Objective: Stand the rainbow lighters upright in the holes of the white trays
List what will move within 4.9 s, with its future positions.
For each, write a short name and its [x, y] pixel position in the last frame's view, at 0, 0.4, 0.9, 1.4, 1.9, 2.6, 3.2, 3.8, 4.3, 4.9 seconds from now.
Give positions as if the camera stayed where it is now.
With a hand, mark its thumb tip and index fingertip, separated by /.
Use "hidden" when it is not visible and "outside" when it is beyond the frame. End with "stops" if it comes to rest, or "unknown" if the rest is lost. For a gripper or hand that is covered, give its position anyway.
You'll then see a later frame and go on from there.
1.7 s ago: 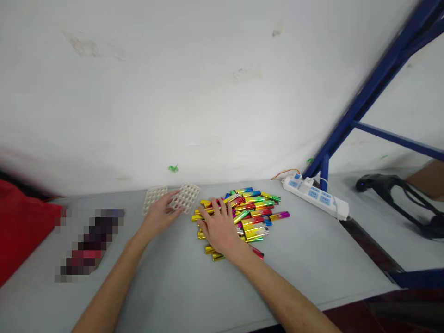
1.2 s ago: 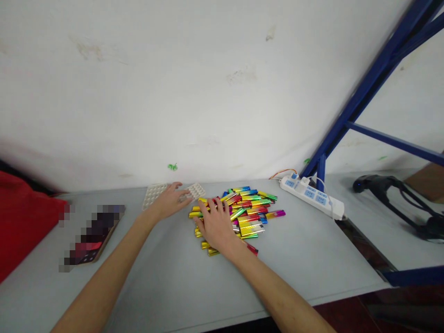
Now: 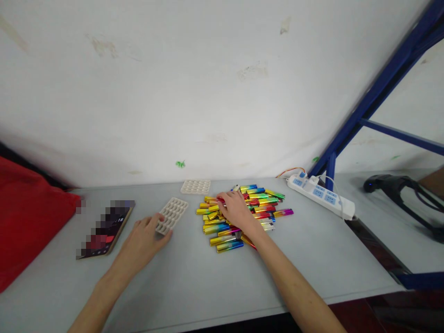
white plastic tray with holes: [171, 215] [186, 225] [197, 218] [196, 216] [196, 216] [197, 217] [195, 218] [195, 218] [196, 216] [203, 218]
red and gold lighter: hidden hidden [222, 199] [222, 193] [222, 201] [216, 199] [187, 201] [191, 205] stops
silver and gold lighter: hidden hidden hidden hidden hidden hidden hidden hidden [232, 226] [236, 202]
left hand: [168, 229]/[164, 223] [173, 241]/[181, 218] [185, 233]/[196, 209] [192, 229]/[199, 208] [193, 229]/[198, 209] [188, 234]/[188, 209] [189, 231]/[188, 211] [183, 231]/[182, 212] [188, 230]/[183, 215] [198, 232]/[192, 217]
right hand: [218, 201]/[216, 200] [221, 203]/[218, 202] [223, 200]/[223, 199] [221, 191]/[224, 187] [213, 193]/[223, 210] [211, 197]/[213, 205] [182, 205]/[190, 206] [214, 215]/[215, 214] [234, 225]/[230, 223] [233, 193]/[235, 186]

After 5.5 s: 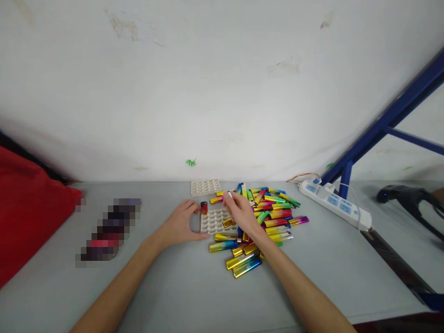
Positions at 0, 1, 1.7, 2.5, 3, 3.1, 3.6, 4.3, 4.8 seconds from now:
silver and gold lighter: [231, 201] [219, 208] [207, 212] stops
silver and gold lighter: hidden hidden hidden [245, 205] [241, 200] [242, 203] [230, 209] [229, 216] [217, 212]
right hand: [221, 191]/[227, 206] [215, 205]/[218, 216] [202, 215]/[208, 212] [250, 205]/[248, 205] [246, 191]/[248, 179] [239, 195]/[240, 184] [223, 203]/[222, 213] [218, 212]/[229, 224] [210, 213]/[216, 224]

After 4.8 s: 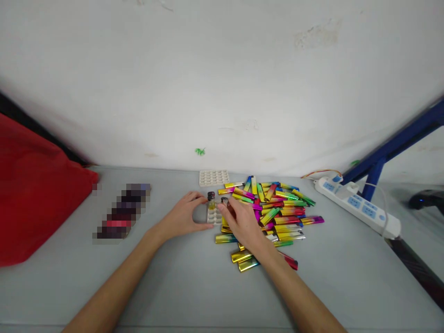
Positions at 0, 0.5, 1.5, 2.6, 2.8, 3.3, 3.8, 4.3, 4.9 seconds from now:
silver and gold lighter: [225, 204] [212, 206] stops
blue and gold lighter: [228, 239] [228, 239] [230, 206] [239, 206] [238, 207] [240, 208] [239, 214] [235, 209] [219, 209]
right hand: [217, 205]/[223, 216] [208, 211]/[213, 207] [227, 207]/[224, 205] [242, 187]/[233, 211] [240, 188]/[231, 212] [243, 188]/[233, 212] [234, 199]/[238, 219] [236, 193]/[227, 211] [218, 211]/[215, 208]

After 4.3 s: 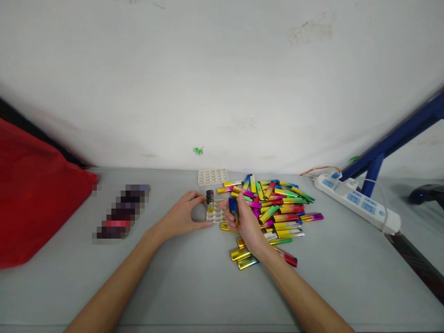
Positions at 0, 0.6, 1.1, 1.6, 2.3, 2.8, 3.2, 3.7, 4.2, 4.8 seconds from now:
blue and gold lighter: [233, 207] [213, 208] stops
silver and gold lighter: [228, 228] [228, 228] [230, 227] [232, 227] [237, 210] [235, 206] [236, 209] [235, 207] [222, 212] [210, 213]
right hand: [233, 191]/[225, 210] [216, 210]/[214, 207] [215, 213]/[215, 205] [237, 230]/[234, 228] [234, 197]/[228, 209] [228, 197]/[230, 216] [223, 206]/[236, 224] [222, 203]/[230, 217] [214, 211]/[217, 216] [202, 218]/[210, 214]

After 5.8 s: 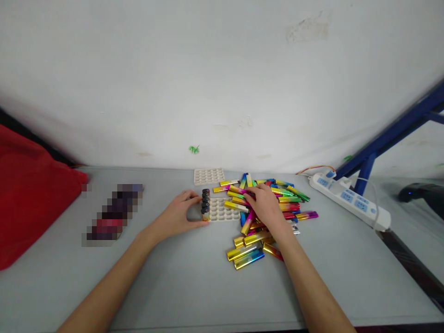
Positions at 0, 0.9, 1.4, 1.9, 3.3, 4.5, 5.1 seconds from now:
white plastic tray with holes: [221, 210] [221, 210] [218, 214] [217, 217] stops
magenta and gold lighter: [241, 194] [243, 191] [235, 201] [235, 206] [210, 202] stops
left hand: [208, 223]/[205, 205] [208, 223]/[205, 205] [203, 226]/[203, 210] stops
right hand: [246, 193]/[245, 191] [247, 181]/[244, 183] [228, 193]/[233, 212] [227, 203]/[235, 217] [217, 210]/[216, 202] [226, 197]/[222, 206] [228, 195]/[234, 218]

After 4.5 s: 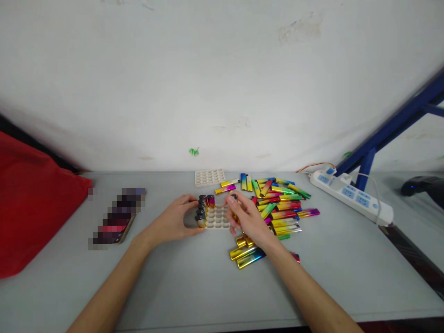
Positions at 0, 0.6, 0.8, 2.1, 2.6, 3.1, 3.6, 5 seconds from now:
silver and gold lighter: [232, 204] [232, 206] [233, 207] [211, 205] stops
magenta and gold lighter: [225, 189] [225, 189] [225, 189] [225, 189] [225, 189] [231, 191] [240, 198] [215, 211]
right hand: [226, 197]/[224, 206] [229, 195]/[236, 217] [230, 190]/[232, 217] [211, 209]/[217, 209] [234, 188]/[227, 190] [239, 193]/[233, 190] [237, 191]/[234, 196] [212, 213]/[215, 216]

